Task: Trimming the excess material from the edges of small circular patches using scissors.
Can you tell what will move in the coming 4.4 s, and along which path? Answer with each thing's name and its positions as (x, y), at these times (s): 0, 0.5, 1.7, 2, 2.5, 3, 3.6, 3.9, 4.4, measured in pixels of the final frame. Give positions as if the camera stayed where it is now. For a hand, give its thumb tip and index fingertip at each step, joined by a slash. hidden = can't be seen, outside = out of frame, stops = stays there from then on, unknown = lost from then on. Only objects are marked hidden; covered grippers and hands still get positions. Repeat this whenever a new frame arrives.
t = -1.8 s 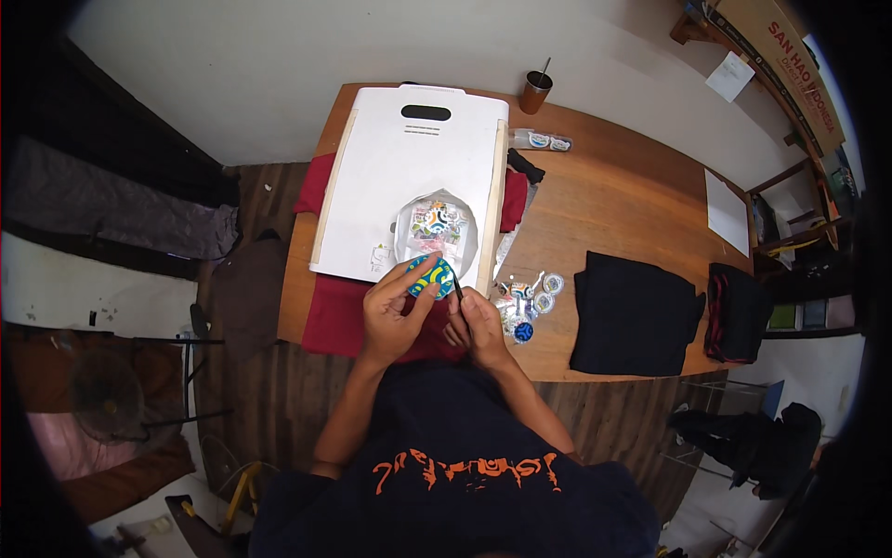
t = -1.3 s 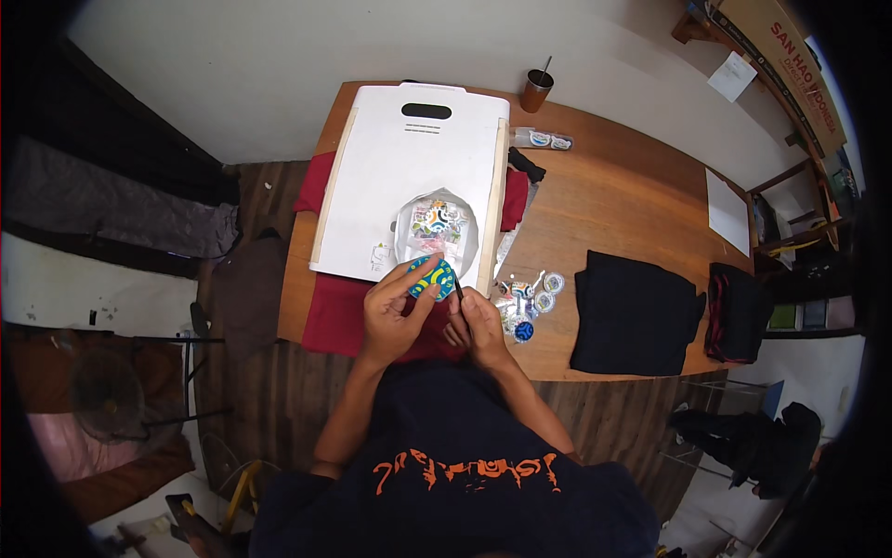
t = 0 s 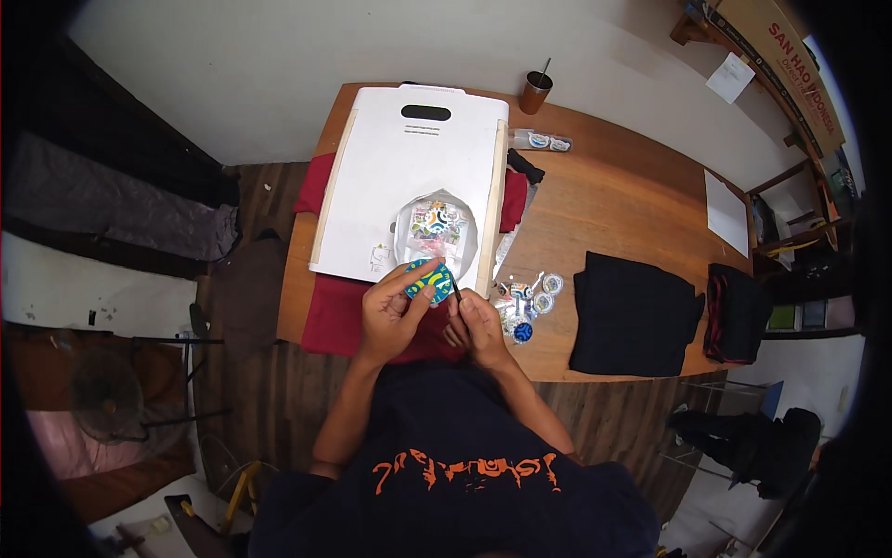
round teal and yellow patch: (429, 280) (429, 283) (429, 287) (429, 284) (412, 285) (409, 282) (415, 286) (417, 286) (410, 279)
small dark scissors: (457, 293) (457, 294) (458, 297) (458, 295) (447, 294) (450, 294) (459, 301) (475, 299) (489, 270)
left hand: (424, 286)/(430, 258) (425, 287)/(431, 259) (424, 290)/(432, 263) (423, 287)/(431, 261) (409, 286)/(415, 263) (407, 283)/(412, 263) (413, 287)/(420, 267) (415, 291)/(425, 271) (408, 281)/(415, 262)
right hand: (461, 296)/(444, 311) (461, 297)/(444, 312) (460, 299)/(445, 316) (460, 298)/(445, 314) (450, 298)/(434, 311) (447, 296)/(434, 303) (455, 304)/(443, 307) (473, 295)/(460, 299) (479, 275)/(474, 278)

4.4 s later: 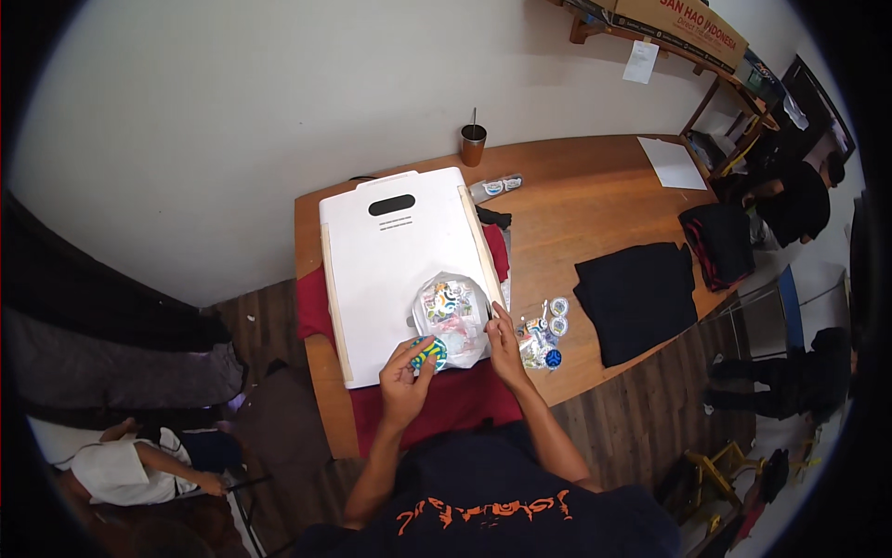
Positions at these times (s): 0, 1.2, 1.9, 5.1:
small dark scissors: (492, 315) (470, 354) (463, 357) hidden
left hand: (427, 357)/(426, 338) (432, 346)/(427, 317) (431, 348)/(425, 318) unknown
right hand: (485, 323)/(481, 328) (474, 357)/(460, 377) (466, 359)/(454, 378) unknown

